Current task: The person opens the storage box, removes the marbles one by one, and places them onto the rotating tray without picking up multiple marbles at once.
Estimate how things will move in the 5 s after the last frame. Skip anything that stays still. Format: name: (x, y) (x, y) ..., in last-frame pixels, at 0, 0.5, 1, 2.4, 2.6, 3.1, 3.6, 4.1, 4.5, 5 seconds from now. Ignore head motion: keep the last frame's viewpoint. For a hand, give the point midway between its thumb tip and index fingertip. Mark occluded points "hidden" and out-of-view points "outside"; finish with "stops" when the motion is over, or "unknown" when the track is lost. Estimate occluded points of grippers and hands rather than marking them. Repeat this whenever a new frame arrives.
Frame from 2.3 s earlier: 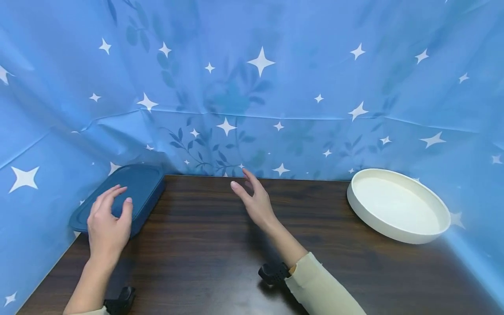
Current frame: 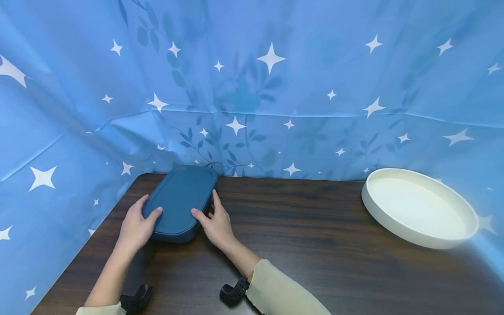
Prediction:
dark blue storage box: (182, 209) (191, 211) (220, 213) (284, 208) stops
dark blue box lid: (181, 199) (190, 201) (220, 203) (285, 199) stops
left hand: (159, 202) (164, 204) (194, 208) (262, 203) (262, 202) (276, 211) (284, 222) (283, 222) (283, 222) (279, 217)
right hand: (207, 198) (220, 198) (251, 200) (317, 202) (317, 208) (312, 217) (311, 219) (310, 220) (310, 220) (312, 214)

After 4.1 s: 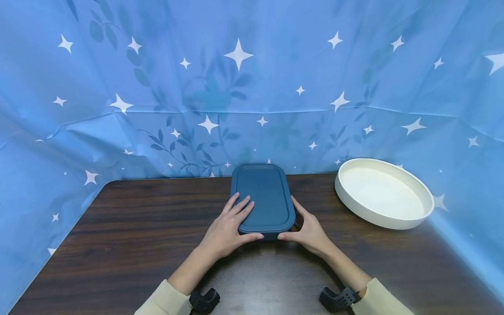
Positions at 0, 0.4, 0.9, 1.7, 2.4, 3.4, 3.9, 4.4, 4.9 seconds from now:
dark blue box lid: (261, 196) (261, 195) (261, 192) (239, 181) (208, 187) (204, 199) (204, 204) (205, 206) (199, 206)
left hand: (262, 219) (262, 219) (257, 214) (232, 206) (213, 208) (186, 205) (184, 216) (189, 219) (223, 199)

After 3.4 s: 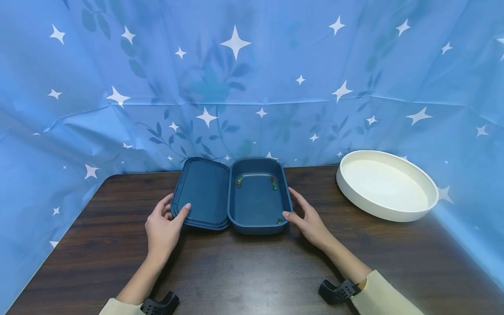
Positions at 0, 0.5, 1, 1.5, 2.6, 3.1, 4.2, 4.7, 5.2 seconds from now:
round white rotating tray: (387, 185) (387, 185) (387, 185) (387, 185) (387, 185) (387, 185) (376, 187) (358, 190) (345, 193)
left hand: (185, 199) (183, 210) (188, 213) (222, 193) (232, 190) stops
right hand: (290, 199) (290, 199) (290, 200) (290, 200) (402, 175) (436, 199) (427, 198) (409, 195) (394, 193)

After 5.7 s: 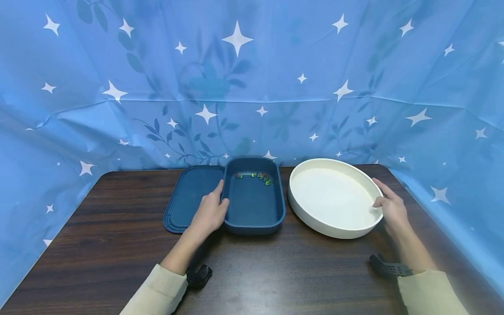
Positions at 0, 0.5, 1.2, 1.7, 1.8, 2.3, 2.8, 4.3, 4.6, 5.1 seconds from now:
yellow-green glass marble: (268, 183) (268, 183) (268, 183) (268, 183) (268, 183) (268, 183) (271, 183) (271, 177) (280, 167) (311, 172)
left hand: (227, 188) (229, 185) (256, 165) (270, 170) (270, 171) (272, 177) (274, 184) (274, 176) (284, 169) (313, 174)

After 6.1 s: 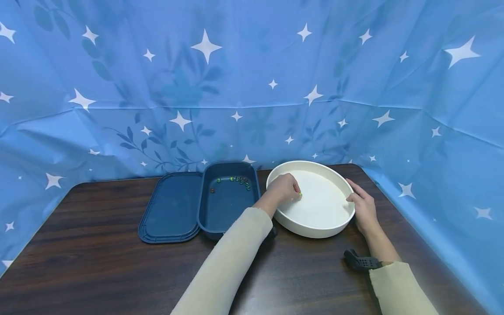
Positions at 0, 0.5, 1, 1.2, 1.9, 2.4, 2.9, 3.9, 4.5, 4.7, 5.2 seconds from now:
blue-gray glass marble: hidden hidden hidden hidden hidden hidden (248, 188) (252, 169) (287, 173) (296, 179) (299, 192)
left hand: (304, 197) (306, 196) (296, 173) (280, 165) (250, 176) (251, 185) (253, 188) (260, 170) (294, 174) (301, 181) (303, 192)

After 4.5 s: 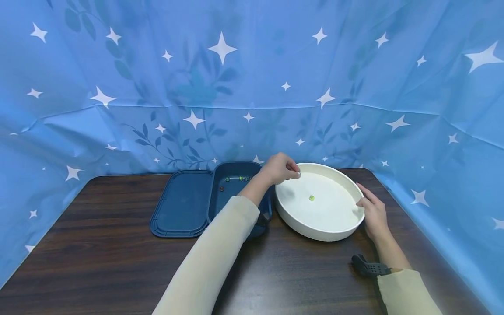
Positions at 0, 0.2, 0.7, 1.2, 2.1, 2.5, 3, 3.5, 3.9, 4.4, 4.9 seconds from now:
blue-gray glass marble: (298, 174) (307, 181) (310, 193) (308, 197) (312, 204) stops
greenish glass marble: hidden hidden hidden hidden hidden hidden hidden hidden (253, 184) (255, 179) (265, 165)
left hand: (303, 176) (311, 183) (312, 194) (310, 198) (289, 167) (270, 166) (257, 177) (256, 184) (257, 186) (258, 179) (270, 166)

